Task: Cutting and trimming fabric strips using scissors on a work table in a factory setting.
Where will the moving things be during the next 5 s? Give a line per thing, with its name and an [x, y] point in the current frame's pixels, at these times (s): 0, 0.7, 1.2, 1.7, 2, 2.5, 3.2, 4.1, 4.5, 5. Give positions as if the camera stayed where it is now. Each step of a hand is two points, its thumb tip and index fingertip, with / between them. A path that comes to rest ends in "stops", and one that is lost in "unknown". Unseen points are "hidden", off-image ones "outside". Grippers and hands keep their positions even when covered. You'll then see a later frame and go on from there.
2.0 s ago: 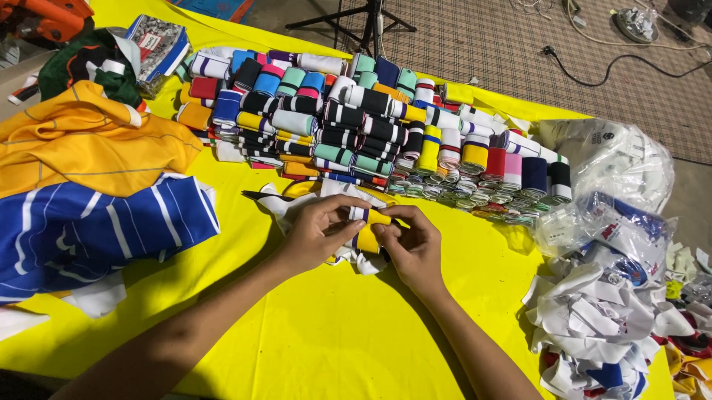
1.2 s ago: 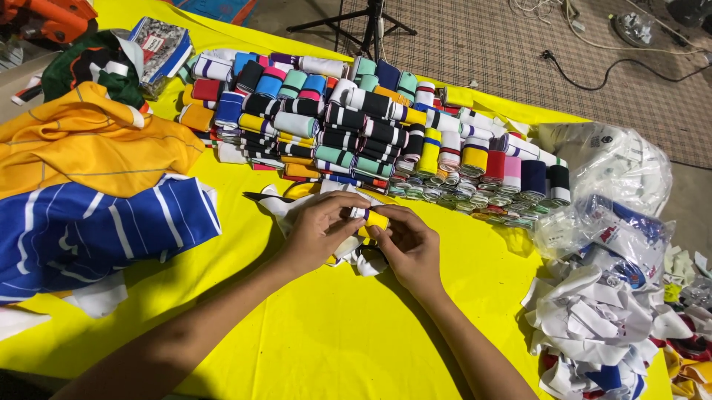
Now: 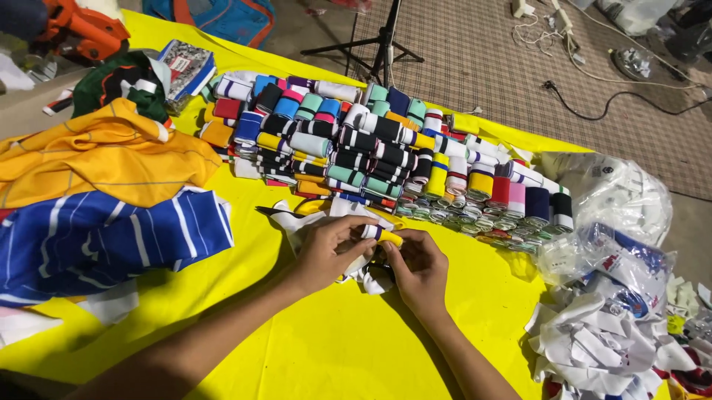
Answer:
small yellow fabric roll with white and purple band: [382, 236] [453, 176] [479, 175] [482, 180] [476, 177] [466, 173] stops
black scissors with white-wrapped handle: [337, 247] [337, 247] [337, 247] [337, 247] [337, 247] [337, 247] [371, 252] [400, 245] [395, 240] [391, 230]
loose yellow fabric with purple and white stripes: [313, 222] [313, 222] [313, 222] [313, 222] [313, 222] [357, 236] [343, 238] [345, 263] [362, 275] [364, 281]
left hand: [371, 244]/[378, 223] [447, 173]/[444, 169] [465, 166]/[465, 160] [450, 172]/[463, 166] [444, 176]/[459, 170] [375, 254]/[376, 233] [312, 228]/[318, 219] [362, 294]/[371, 294] [378, 315]/[385, 315] [380, 262]/[384, 256]
right hand: [385, 247]/[393, 235] [444, 201]/[462, 179] [457, 193]/[471, 180] [456, 191]/[471, 167] [451, 195]/[461, 172] [380, 276]/[385, 251] [392, 276]/[410, 279] [425, 270]/[439, 284] [412, 273]/[429, 276] [383, 275]/[382, 262]

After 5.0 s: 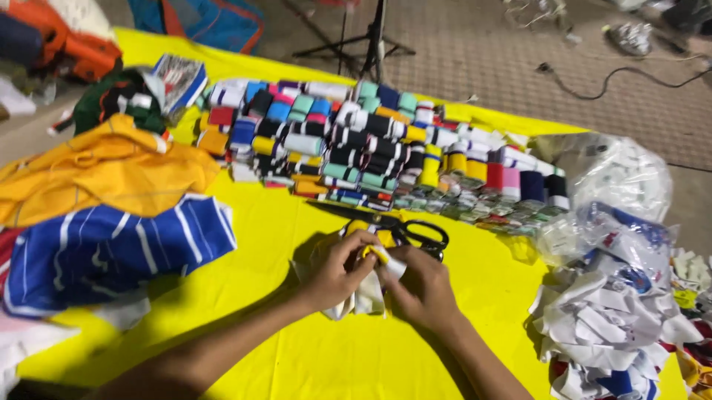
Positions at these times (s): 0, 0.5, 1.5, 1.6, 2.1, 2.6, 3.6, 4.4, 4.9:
black scissors with white-wrapped handle: [385, 222] [385, 222] hidden hidden [371, 246] [396, 233] stops
loose yellow fabric with purple and white stripes: [362, 276] [368, 277] [380, 260] [375, 263] [353, 263] [329, 266] [375, 250] [372, 258] [366, 257]
left hand: [378, 256]/[381, 250] [373, 267]/[381, 259] [387, 313]/[384, 235] [372, 277]/[371, 226] [348, 240]/[342, 205] [341, 245]/[341, 214] [322, 277]/[341, 214] [371, 262]/[377, 253] [360, 258]/[366, 253]
right hand: [380, 269]/[380, 256] [404, 261]/[407, 258] [402, 226]/[394, 211] [373, 248]/[368, 221] [391, 273]/[398, 247] [384, 278]/[391, 251] [431, 250]/[434, 218] [406, 271]/[396, 230] [390, 266]/[387, 259]

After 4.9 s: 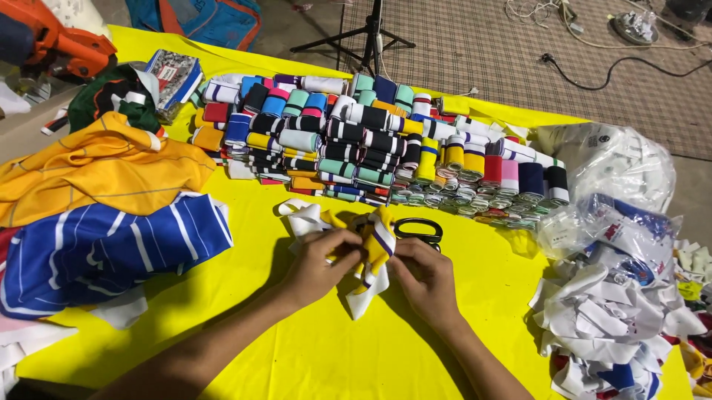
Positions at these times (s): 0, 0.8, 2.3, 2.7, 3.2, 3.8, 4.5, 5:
loose yellow fabric with purple and white stripes: [365, 250] [361, 248] [358, 247] [360, 248] [363, 252] [336, 266] [346, 274] [342, 280]
left hand: [358, 251]/[365, 246] [314, 217]/[320, 231] [340, 218]/[330, 251] [358, 250]/[356, 247] [362, 263]/[339, 278] [336, 260]/[342, 249] [372, 254]/[382, 245] [361, 262]/[382, 241]
right hand: [389, 259]/[386, 252] [432, 234]/[418, 263] [424, 238]/[427, 237] [434, 249]/[425, 245] [408, 246]/[422, 216] [370, 259]/[354, 218] [390, 242]/[386, 230] [404, 245]/[415, 243]

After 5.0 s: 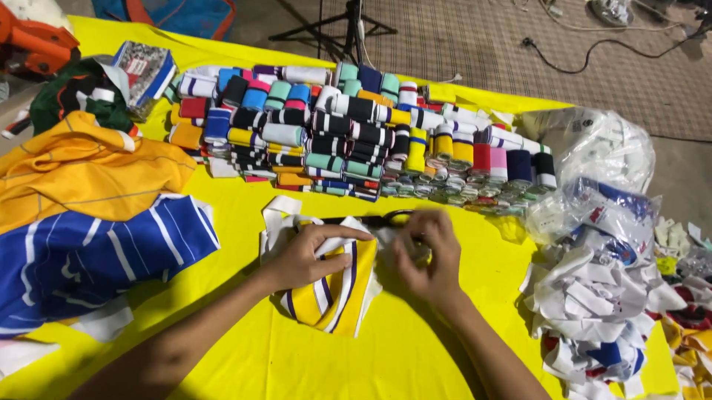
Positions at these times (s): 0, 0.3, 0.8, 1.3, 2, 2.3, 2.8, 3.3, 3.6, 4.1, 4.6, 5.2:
black scissors with white-wrapped handle: [369, 221] [369, 221] [369, 221] [369, 221] [372, 219] [366, 221] [373, 231] [371, 228] [371, 228] [366, 231] [364, 245] [371, 252]
loose yellow fabric with purple and white stripes: [332, 278] [330, 273] [332, 272] [332, 272] [325, 266] [323, 279] [316, 280] [311, 278] [313, 289] [325, 280] [326, 282] [328, 286]
left hand: [350, 258]/[371, 236] [348, 262]/[372, 227] [353, 254]/[365, 226] [352, 243]/[362, 231] [335, 235]/[348, 220] [356, 279]/[359, 251] [343, 247]/[354, 235] [335, 242]/[347, 227] [342, 262]/[346, 269] [388, 289]/[390, 274] [393, 283]/[396, 276] [344, 255]/[355, 240]
right hand: [393, 238]/[404, 236] [354, 263]/[374, 254] [371, 255]/[370, 247] [373, 250]/[379, 244] [403, 237]/[406, 225] [403, 247]/[404, 234] [406, 269]/[405, 238] [410, 273]/[395, 234] [405, 262]/[402, 240] [397, 276]/[401, 256] [391, 276]/[396, 269] [378, 288]/[406, 286]

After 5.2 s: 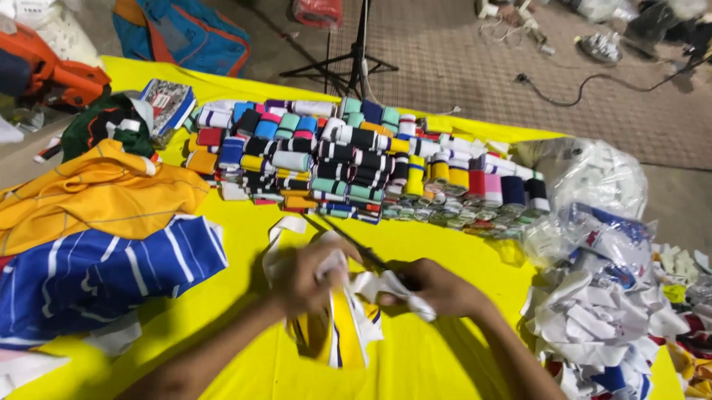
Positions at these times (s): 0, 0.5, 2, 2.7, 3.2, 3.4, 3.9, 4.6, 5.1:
black scissors with white-wrapped handle: [372, 260] [408, 264] [410, 282] [409, 283] stops
left hand: [347, 271]/[358, 257] [335, 234]/[340, 225] [340, 261]/[360, 241] [352, 278]/[376, 257] [349, 282]/[375, 259] [349, 279]/[374, 256] [349, 281]/[376, 256] [346, 278]/[373, 260] [347, 281]/[375, 262]
right hand: [380, 305]/[407, 303] [449, 304]/[435, 291] [460, 313]/[449, 298] [450, 312]/[463, 321] [443, 311]/[463, 318] [443, 311]/[462, 319] [442, 312]/[464, 322] [452, 317]/[449, 300] [453, 318]/[449, 304]

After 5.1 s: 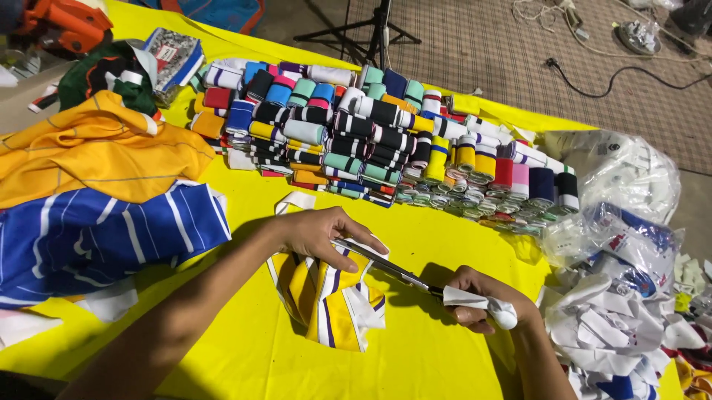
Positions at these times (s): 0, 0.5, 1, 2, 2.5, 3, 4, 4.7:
black scissors with white-wrapped handle: [412, 279] [411, 280] [410, 279] [418, 269] stops
left hand: [353, 269]/[384, 252] [355, 268]/[384, 251] [354, 267]/[384, 249] [355, 243]/[373, 233] [357, 246]/[367, 245] [355, 247]/[371, 239] [360, 239]/[374, 223] [358, 234]/[364, 228]
right hand: [458, 316]/[455, 300] [462, 315]/[454, 297] [457, 311]/[453, 297] [466, 307]/[459, 292] [467, 310]/[458, 293] [466, 310]/[456, 293] [470, 305]/[453, 300] [464, 309]/[461, 317]

